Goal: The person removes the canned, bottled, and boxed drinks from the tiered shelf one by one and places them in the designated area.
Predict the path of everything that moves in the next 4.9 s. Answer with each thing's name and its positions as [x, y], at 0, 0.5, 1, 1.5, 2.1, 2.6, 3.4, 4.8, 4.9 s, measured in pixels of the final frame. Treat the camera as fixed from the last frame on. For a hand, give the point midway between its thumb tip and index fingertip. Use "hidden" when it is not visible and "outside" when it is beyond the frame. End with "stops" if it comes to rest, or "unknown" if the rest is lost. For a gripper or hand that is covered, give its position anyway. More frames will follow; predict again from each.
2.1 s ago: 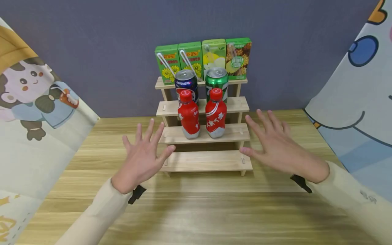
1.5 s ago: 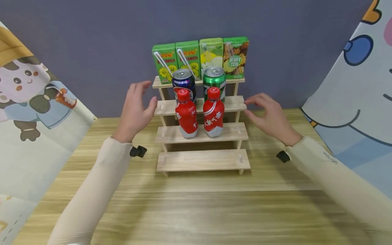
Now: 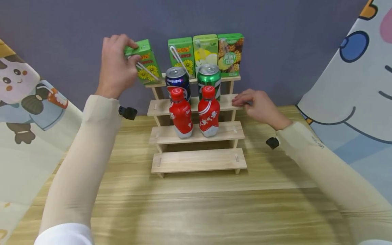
green chrysanthemum tea carton: [145, 62] [119, 92] [135, 116] [144, 118] stops
green chrysanthemum tea carton: [182, 56] [182, 56] [182, 56] [182, 56] [182, 56] [182, 56] [182, 56] [161, 53] [155, 54]
left hand: [137, 49] [112, 83] [131, 109] [140, 112] [140, 112] [134, 99] [172, 44] [154, 41] [147, 43]

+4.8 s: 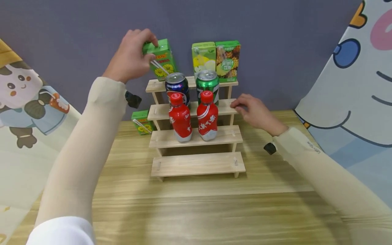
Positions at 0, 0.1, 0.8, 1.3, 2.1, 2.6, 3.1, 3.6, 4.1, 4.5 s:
green chrysanthemum tea carton: [161, 59] [155, 60] [108, 103] [119, 127] [126, 123] [128, 122] [129, 123] [132, 125] stops
left hand: [154, 48] [148, 50] [99, 96] [112, 121] [122, 119] [123, 118] [124, 114] [132, 93] [174, 52] [203, 34]

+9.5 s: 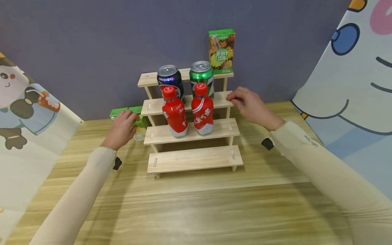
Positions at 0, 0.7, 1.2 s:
left hand: [138, 124] [134, 103] [161, 47]

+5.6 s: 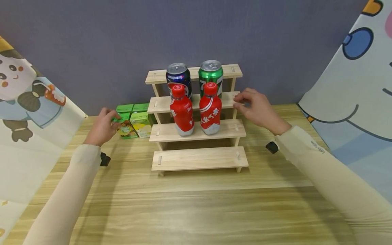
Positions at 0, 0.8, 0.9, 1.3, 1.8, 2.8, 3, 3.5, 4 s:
green pineapple juice carton: [126, 126] [130, 123] [130, 123] [132, 123] [133, 131] stops
dark blue Pepsi can: [178, 78] [178, 78] [178, 78] [178, 78] [178, 78] [171, 81] [170, 81] [144, 87] [127, 111]
left hand: [119, 122] [141, 122] [140, 121] [141, 117] [156, 84] [168, 77] [166, 81] [137, 84] [121, 109]

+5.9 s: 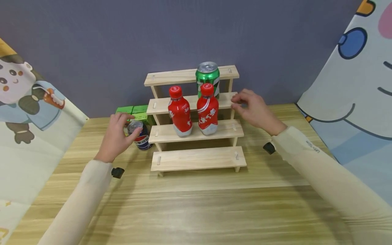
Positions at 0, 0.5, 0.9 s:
left hand: [138, 123] [165, 79] [208, 61]

